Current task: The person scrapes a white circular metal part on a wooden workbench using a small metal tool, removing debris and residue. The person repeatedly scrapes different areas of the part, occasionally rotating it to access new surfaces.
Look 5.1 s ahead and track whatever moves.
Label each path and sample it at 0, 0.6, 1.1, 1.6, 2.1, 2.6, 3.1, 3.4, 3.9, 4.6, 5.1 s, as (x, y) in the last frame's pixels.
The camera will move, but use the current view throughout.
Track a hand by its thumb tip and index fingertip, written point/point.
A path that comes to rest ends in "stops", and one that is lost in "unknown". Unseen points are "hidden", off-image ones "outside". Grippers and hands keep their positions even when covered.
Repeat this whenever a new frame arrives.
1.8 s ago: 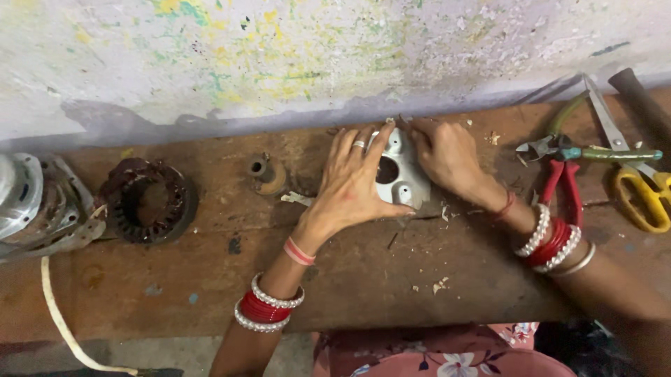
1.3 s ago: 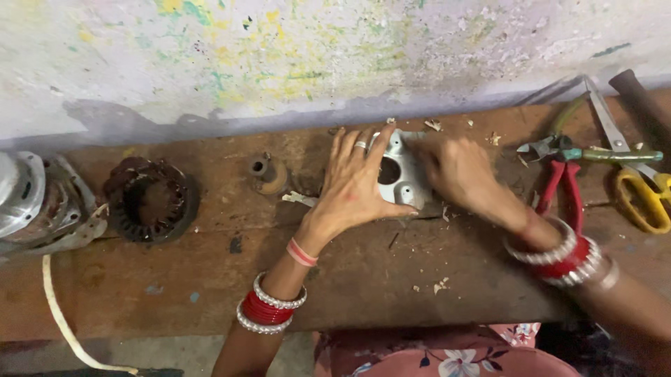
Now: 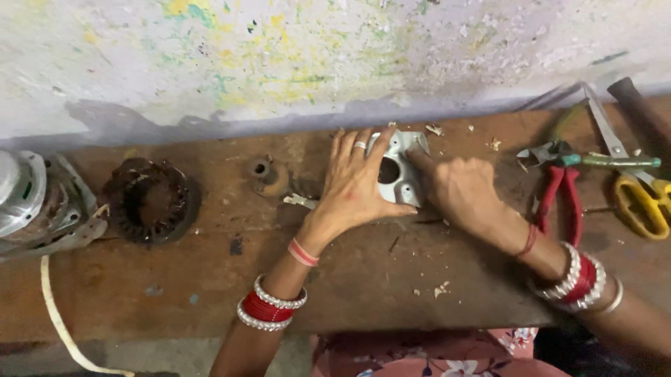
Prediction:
small flat metal scraper: (416, 155) (417, 138) (418, 161) (414, 163) (441, 132) (423, 131) (424, 135) (448, 152) (431, 145) (425, 155) (437, 162)
left hand: (411, 210)/(388, 123) (412, 213)/(389, 123) (412, 214)/(388, 123) (412, 217)/(389, 125) (376, 158)/(349, 120) (382, 202)/(345, 137) (366, 210)/(344, 123) (357, 176)/(331, 102) (411, 234)/(395, 133) (373, 157)/(346, 124) (395, 176)/(365, 123)
right hand: (430, 170)/(410, 143) (435, 156)/(416, 129) (434, 176)/(409, 151) (441, 186)/(413, 155) (453, 152)/(446, 124) (443, 140)/(439, 135) (444, 141)/(443, 137) (457, 150)/(457, 144) (446, 152)/(450, 148) (442, 164)/(432, 152) (440, 164)/(452, 147)

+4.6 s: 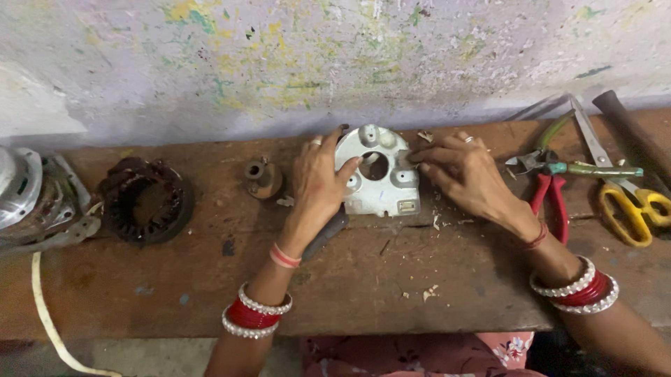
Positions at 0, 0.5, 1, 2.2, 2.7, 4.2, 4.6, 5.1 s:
white circular metal motor cover: (377, 173) (387, 185) (387, 188) (386, 187) (385, 188) stops
small flat metal scraper: (411, 160) (423, 167) (412, 167) (419, 182) (407, 181) (420, 177) (416, 181) (419, 170)
left hand: (361, 161)/(336, 128) (382, 179)/(354, 128) (384, 184)/(364, 137) (376, 178)/(356, 136) (371, 177)/(359, 137) (370, 181)/(361, 141) stops
right hand: (428, 169)/(418, 157) (425, 169)/(437, 153) (410, 171)/(430, 148) (414, 187)/(432, 177) (404, 188)/(419, 162) (423, 184)/(438, 166) (409, 189)/(413, 148) (429, 168)/(437, 163)

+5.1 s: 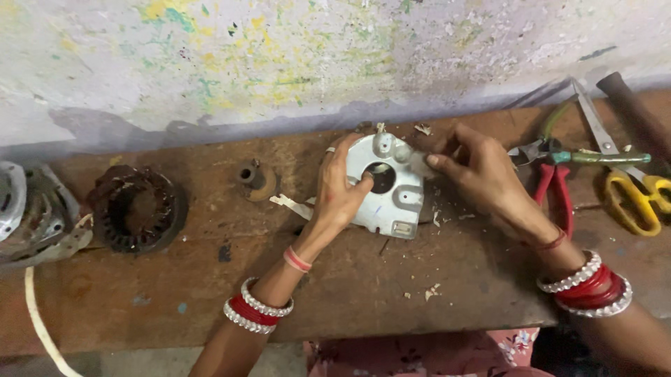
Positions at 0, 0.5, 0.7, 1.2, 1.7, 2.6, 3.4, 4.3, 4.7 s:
small flat metal scraper: (423, 164) (418, 167) (416, 171) (415, 181) (412, 181) (396, 181) (404, 184) (419, 155) (414, 160)
right hand: (433, 162)/(441, 157) (421, 186)/(420, 144) (426, 180)/(425, 165) (418, 187)/(417, 176) (420, 183)/(418, 174) (412, 188)/(408, 177) (412, 185)/(413, 172) (430, 164)/(424, 146) (429, 166)/(417, 152)

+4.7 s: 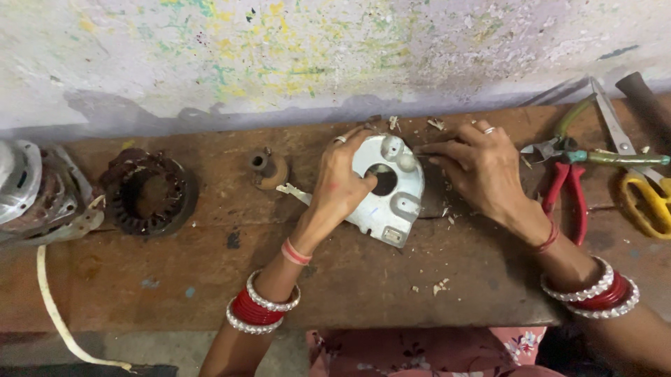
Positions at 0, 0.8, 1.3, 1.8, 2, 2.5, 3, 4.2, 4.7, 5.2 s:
small flat metal scraper: (424, 155) (417, 156) (420, 157) (444, 139) (459, 128) (497, 153) (495, 122) (480, 159) (467, 132) (413, 163)
right hand: (439, 161)/(427, 147) (429, 158)/(424, 146) (433, 153)/(426, 149) (462, 135)/(457, 134) (476, 136)/(466, 120) (495, 164)/(483, 154) (495, 134)/(497, 121) (478, 163)/(462, 157) (482, 135)/(479, 127) (426, 162)/(416, 154)

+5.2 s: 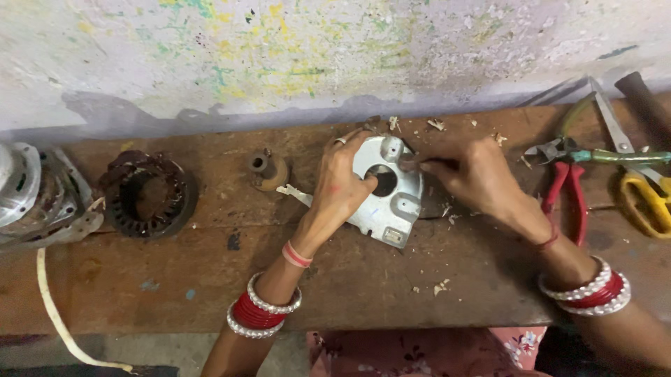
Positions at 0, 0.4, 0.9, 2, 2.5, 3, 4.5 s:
small flat metal scraper: (413, 164) (413, 166) (416, 159) (413, 164) (441, 124) (465, 153) (405, 153)
left hand: (370, 177)/(367, 132) (369, 176)/(366, 131) (371, 176)/(366, 132) (372, 180)/(369, 134) (373, 178)/(368, 136) (372, 177)/(367, 135) (390, 192)/(360, 136)
right hand: (425, 163)/(416, 155) (427, 171)/(417, 160) (435, 162)/(425, 151) (426, 166)/(422, 153) (458, 139)/(444, 119) (459, 164)/(446, 146) (413, 161)/(404, 145)

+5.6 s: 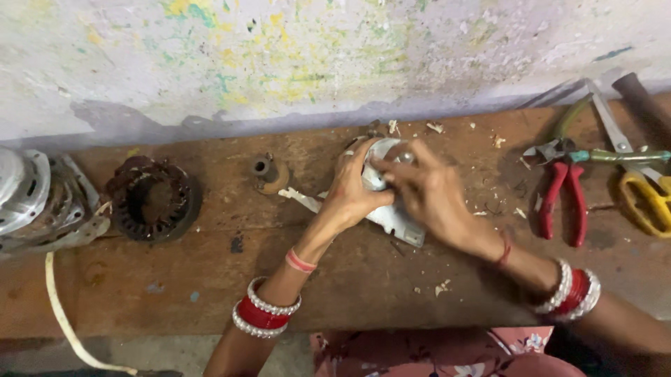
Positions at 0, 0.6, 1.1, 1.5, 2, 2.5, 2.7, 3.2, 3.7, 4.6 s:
white circular metal motor cover: (388, 191) (390, 193) (388, 192) (390, 191) (390, 192) (400, 191) (399, 191) (399, 192) (380, 191) (379, 178)
small flat metal scraper: (377, 164) (380, 145) (385, 146) (376, 161) (386, 144) (433, 122) (425, 130) (412, 149) (406, 154) (410, 148)
left hand: (390, 196)/(378, 139) (398, 196)/(375, 138) (398, 196)/(373, 137) (393, 198)/(376, 141) (397, 198)/(374, 140) (392, 164)/(374, 127) (374, 152)/(363, 138) (398, 193)/(382, 166) (373, 179)/(372, 156) (371, 160)/(376, 148)
right hand: (400, 171)/(380, 156) (403, 166)/(385, 146) (405, 165)/(385, 145) (403, 173)/(379, 152) (403, 167)/(382, 147) (443, 130)/(434, 120) (435, 139)/(427, 126) (419, 158)/(417, 140) (418, 163)/(412, 146) (420, 158)/(418, 141)

